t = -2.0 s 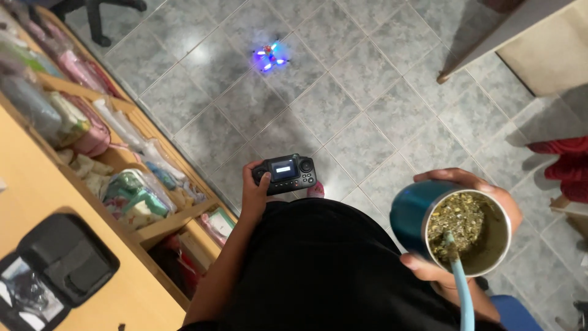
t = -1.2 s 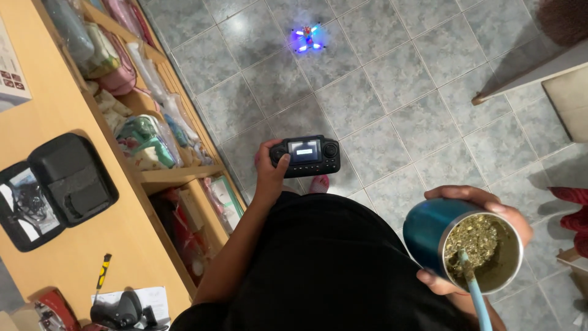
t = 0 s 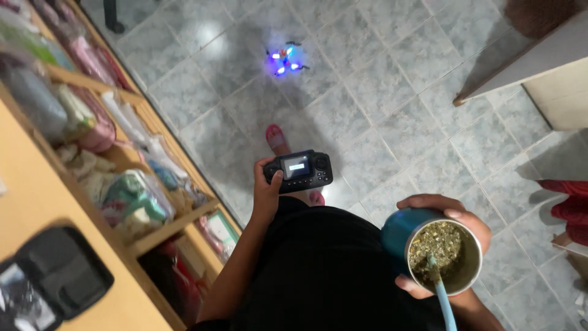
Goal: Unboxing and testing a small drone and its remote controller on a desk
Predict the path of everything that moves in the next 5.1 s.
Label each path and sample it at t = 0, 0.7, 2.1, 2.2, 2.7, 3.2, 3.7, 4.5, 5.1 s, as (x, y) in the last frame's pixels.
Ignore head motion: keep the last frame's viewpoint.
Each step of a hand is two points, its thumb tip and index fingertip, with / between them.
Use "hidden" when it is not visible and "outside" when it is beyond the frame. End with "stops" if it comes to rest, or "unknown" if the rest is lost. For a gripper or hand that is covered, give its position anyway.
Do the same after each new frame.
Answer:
teal mate cup with straw: (435, 251) outside outside outside outside outside (220, 13) (10, 224) outside
black remote controller with screen: (299, 171) (275, 78) (261, 46) (261, 48) (264, 55) (274, 64) (265, 113) (183, 173) (197, 154)
left hand: (281, 173)/(273, 159) (254, 75)/(251, 67) (233, 48)/(234, 39) (236, 55)/(234, 43) (241, 65)/(235, 48) (255, 73)/(247, 60) (255, 121)/(241, 119) (173, 185)/(165, 187) (180, 160)/(175, 155)
right hand: (395, 280)/(453, 211) (338, 91)/outside outside outside outside outside (269, 69)/outside (53, 226)/(9, 209) (167, 118)/(159, 92)

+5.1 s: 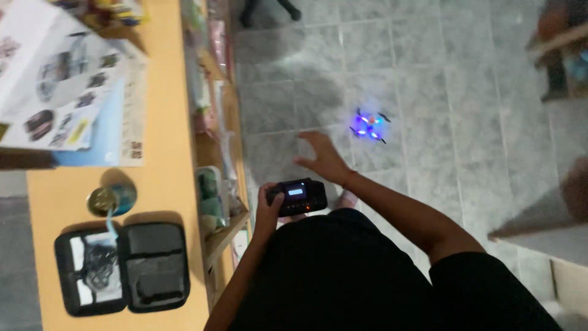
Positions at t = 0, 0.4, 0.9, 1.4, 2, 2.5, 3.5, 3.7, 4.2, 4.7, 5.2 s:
black remote controller with screen: (297, 197) (395, 171) (460, 153) (452, 148) (442, 171) (442, 182) (437, 185) (429, 185) (432, 181) (440, 186) (431, 185)
left hand: (281, 195)/(275, 186) (350, 157)/(351, 154) (404, 157)/(397, 143) (395, 154)/(391, 137) (394, 175)/(387, 159) (392, 178)/(389, 166) (395, 186)/(386, 168) (390, 191)/(380, 165) (389, 174)/(382, 158) (400, 180)/(392, 163) (412, 175)/(400, 158)
right hand: (298, 161)/(301, 135) (398, 168)/(381, 162) (451, 154)/(432, 159) (444, 148)/(424, 153) (436, 169)/(418, 174) (434, 179)/(421, 181) (432, 179)/(419, 186) (431, 177)/(409, 178) (426, 176)/(414, 169) (440, 179)/(426, 173) (441, 165)/(424, 164)

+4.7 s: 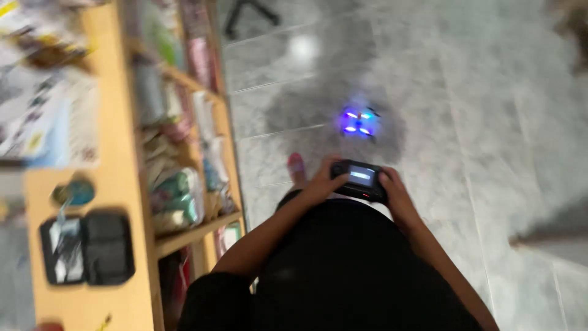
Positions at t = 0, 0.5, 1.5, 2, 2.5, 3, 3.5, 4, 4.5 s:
black remote controller with screen: (359, 180) (362, 176) (187, 225) (100, 298) (90, 310) (59, 329) (59, 323) stops
clear plastic bag of spare parts: (68, 250) (68, 250) (68, 250) (68, 250) (120, 226) outside (135, 242) (93, 263) (69, 289)
black USB charging cable: hidden hidden (54, 259) (54, 259) (54, 259) (54, 259) (73, 243) (46, 276) (46, 276)
left hand: (348, 176)/(343, 159) (355, 171)/(348, 154) (171, 224)/(172, 219) (113, 302)/(121, 300) (118, 304)/(112, 314) (92, 290)/(77, 294) (92, 238)/(84, 234) (73, 260)/(54, 264) (97, 284)/(97, 278)
right hand: (384, 175)/(376, 169) (391, 160)/(379, 160) (241, 213)/(229, 197) (81, 234)/(81, 232) (123, 209)/(123, 209) (30, 230)/(19, 231) (160, 226)/(155, 224) (130, 246)/(115, 237) (105, 259)/(104, 259)

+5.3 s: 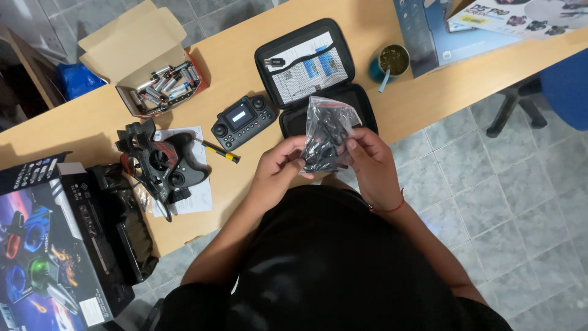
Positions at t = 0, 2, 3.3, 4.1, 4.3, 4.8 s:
small colorful drone with LED lights: hidden hidden (386, 313) (311, 225) (290, 218) (259, 160)
clear plastic bag of spare parts: (328, 135) hidden (333, 130) (333, 130) (333, 130) (326, 123)
left hand: (303, 161)/(314, 140) (392, 312)/(391, 300) (297, 284)/(310, 256) (289, 239)/(293, 198) (288, 226)/(280, 202) (252, 170)/(248, 158)

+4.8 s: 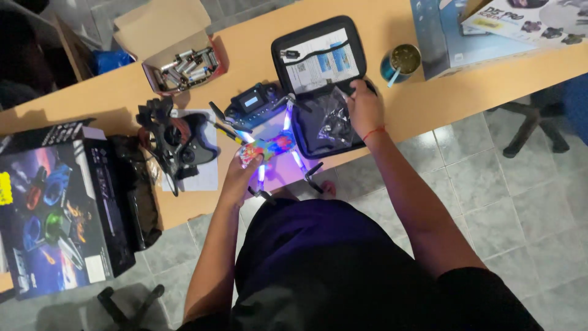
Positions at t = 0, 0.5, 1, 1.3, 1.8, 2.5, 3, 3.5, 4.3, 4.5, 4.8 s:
small colorful drone with LED lights: (268, 148) (276, 136) (272, 134) stops
clear plastic bag of spare parts: (336, 119) (342, 99) (299, 98) (283, 145) (304, 169) (349, 149) (360, 151) (368, 140) (360, 143) (362, 144) (361, 150)
left hand: (260, 156)/(258, 146) (270, 145)/(269, 138) (250, 160)/(232, 134) (285, 158)/(272, 149) (304, 166)/(300, 171) (349, 158)/(345, 152) (359, 160)/(355, 157) (363, 158)/(361, 152) (365, 161)/(357, 159) (364, 162)/(358, 162) (341, 155)/(342, 157)
right hand: (346, 97)/(350, 85) (369, 81)/(361, 79) (314, 100)/(311, 93) (284, 156)/(283, 150) (307, 176)/(307, 167) (349, 150)/(346, 156) (362, 149)/(360, 156) (365, 155)/(362, 154) (361, 158)/(356, 157) (361, 156)/(358, 160) (369, 154)/(366, 158)

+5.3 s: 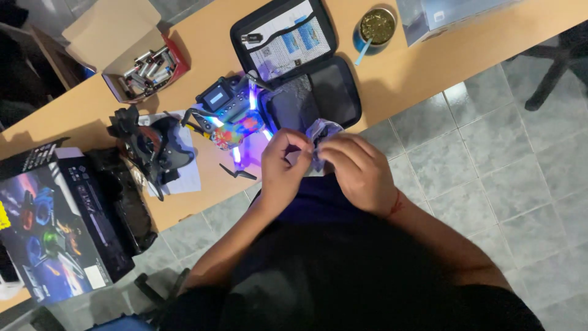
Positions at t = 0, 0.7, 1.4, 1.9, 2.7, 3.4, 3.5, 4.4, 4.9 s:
clear plastic bag of spare parts: (321, 143) (241, 144) (217, 150) (226, 145) (220, 134) (215, 125) (216, 125) (206, 144) (253, 142)
bunch of black propeller guards: hidden hidden hidden (238, 146) (276, 130) (289, 119) (290, 119) (305, 111) (333, 104)
left hand: (310, 148)/(306, 147) (202, 155)/(212, 125) (199, 164)/(197, 137) (199, 158)/(191, 134) (181, 150)/(182, 128) (184, 153)/(176, 124) (185, 153)/(176, 123) (192, 149)/(182, 131) (226, 137)/(232, 118)
right hand: (333, 157)/(326, 148) (263, 162)/(262, 143) (233, 167)/(223, 133) (230, 166)/(239, 140) (284, 134)/(279, 122) (303, 123)/(301, 117) (304, 124)/(302, 117) (324, 115)/(319, 112) (343, 112)/(341, 105)

